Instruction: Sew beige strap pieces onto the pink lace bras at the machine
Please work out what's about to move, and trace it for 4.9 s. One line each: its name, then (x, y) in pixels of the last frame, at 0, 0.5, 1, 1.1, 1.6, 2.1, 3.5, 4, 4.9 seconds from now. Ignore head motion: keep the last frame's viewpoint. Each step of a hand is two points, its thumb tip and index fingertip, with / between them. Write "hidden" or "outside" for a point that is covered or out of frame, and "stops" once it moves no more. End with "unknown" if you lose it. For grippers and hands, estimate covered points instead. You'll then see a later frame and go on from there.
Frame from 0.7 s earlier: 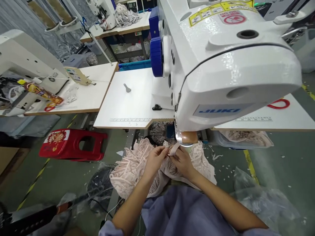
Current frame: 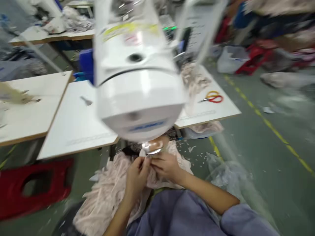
red and yellow scissors: (212, 98) (199, 137) (188, 172) (178, 171) (176, 173) (167, 172) hidden hidden (189, 108)
pink lace bra: (167, 167) (175, 168) (166, 170) (165, 172) (160, 173) (159, 170) (171, 161) (168, 157) (168, 153)
left hand: (150, 157)/(150, 163) (156, 161)/(154, 172) (151, 158)/(153, 163) (151, 159)/(154, 163) (147, 158)/(148, 168) (148, 159)/(148, 167) (158, 155)/(159, 153) (153, 149)/(153, 145) (149, 151)/(150, 149)

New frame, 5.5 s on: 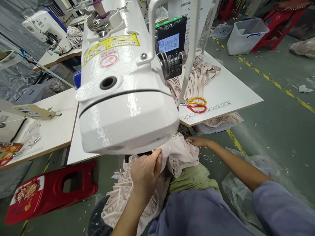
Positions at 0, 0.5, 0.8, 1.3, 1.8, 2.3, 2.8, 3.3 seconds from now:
pink lace bra: (178, 152) (186, 153) (189, 181) (184, 183) (190, 203) (194, 206) (186, 201) (181, 190)
beige strap piece: hidden hidden hidden (182, 98) (193, 135) (192, 156) (198, 152) (184, 153)
left hand: (159, 155)/(159, 151) (172, 178)/(175, 165) (198, 186)/(191, 164) (175, 166)/(173, 175) (177, 187)/(183, 185) (188, 177)/(184, 185) (187, 177)/(182, 187) (176, 168)/(173, 175)
right hand: (187, 142)/(184, 142) (202, 140)/(208, 146) unknown

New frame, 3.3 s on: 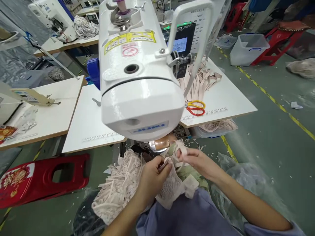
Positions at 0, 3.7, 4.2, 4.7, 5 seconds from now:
pink lace bra: (173, 184) (171, 154) (174, 151) (180, 158) (183, 157)
left hand: (171, 164)/(167, 170) (149, 150)/(152, 150) (173, 155)/(165, 142) (169, 155)/(166, 141) (170, 156)/(166, 143)

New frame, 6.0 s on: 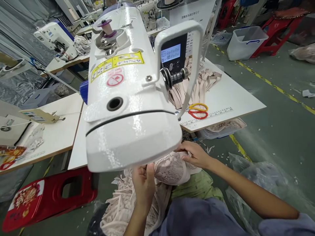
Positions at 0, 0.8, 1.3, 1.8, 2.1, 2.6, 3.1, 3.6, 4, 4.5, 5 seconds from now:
pink lace bra: (172, 168) (176, 174) (161, 184) (153, 194) (175, 185) (178, 173) (177, 166) (171, 173) (174, 173) (171, 173) (169, 181)
beige strap piece: hidden hidden (100, 170) (137, 174) (165, 173) (167, 169) (168, 166) (173, 172) (178, 179) hidden hidden
left hand: (151, 160)/(149, 154) (156, 158)/(159, 162) (81, 162)/(77, 168) (123, 161)/(126, 168) (166, 175)/(165, 184) unknown
right hand: (183, 158)/(175, 152) (192, 175)/(193, 175) (199, 174)/(207, 182) (191, 159)/(190, 157) (167, 171)/(166, 173) (178, 152)/(179, 155) (174, 169)/(174, 171) (179, 179)/(177, 175) (180, 179)/(181, 176) (187, 170)/(185, 169) (175, 191)/(182, 200)

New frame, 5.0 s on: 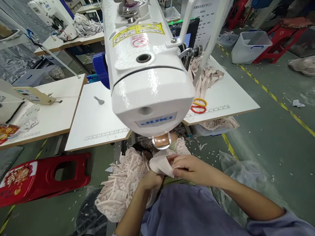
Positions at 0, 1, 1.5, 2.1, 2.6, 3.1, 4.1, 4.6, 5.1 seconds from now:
pink lace bra: (165, 163) (161, 163) (158, 164) (159, 161) (162, 161) (163, 162) (152, 158) (158, 155) (156, 155)
left hand: (172, 186)/(178, 167) (169, 154)/(172, 152) (169, 160)/(170, 154) (170, 156)/(170, 153) (175, 161)/(177, 166) (173, 157)/(174, 156) (135, 179)/(146, 150) (160, 158)/(164, 147) (163, 155)/(166, 138)
right hand: (170, 170)/(175, 179) (170, 155)/(167, 156) (172, 159)/(171, 163) (175, 158)/(172, 161) (177, 161)/(176, 159) (172, 159)/(173, 162) (171, 157)/(172, 160) (168, 140)/(178, 142) (168, 137)/(165, 140)

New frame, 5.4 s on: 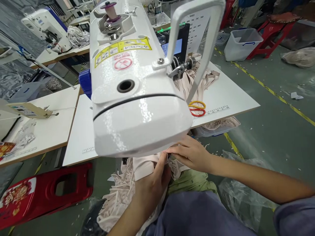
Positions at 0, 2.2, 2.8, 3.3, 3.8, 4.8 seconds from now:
red and yellow scissors: (196, 109) (196, 109) (196, 109) (196, 109) (196, 109) (199, 160)
pink lace bra: (157, 167) (177, 163) (171, 171) (166, 182) (167, 177) (169, 169)
beige strap piece: hidden hidden (182, 144) hidden hidden (160, 181)
left hand: (165, 167)/(166, 148) (166, 165)/(155, 149) (192, 193)/(179, 168) (168, 161)/(170, 175) (166, 162)/(169, 172) (159, 160)/(163, 165)
right hand: (173, 148)/(165, 150) (169, 128)/(166, 123) (181, 152)/(178, 152) (171, 162)/(166, 163) (169, 162)/(164, 161) (207, 161)/(200, 153)

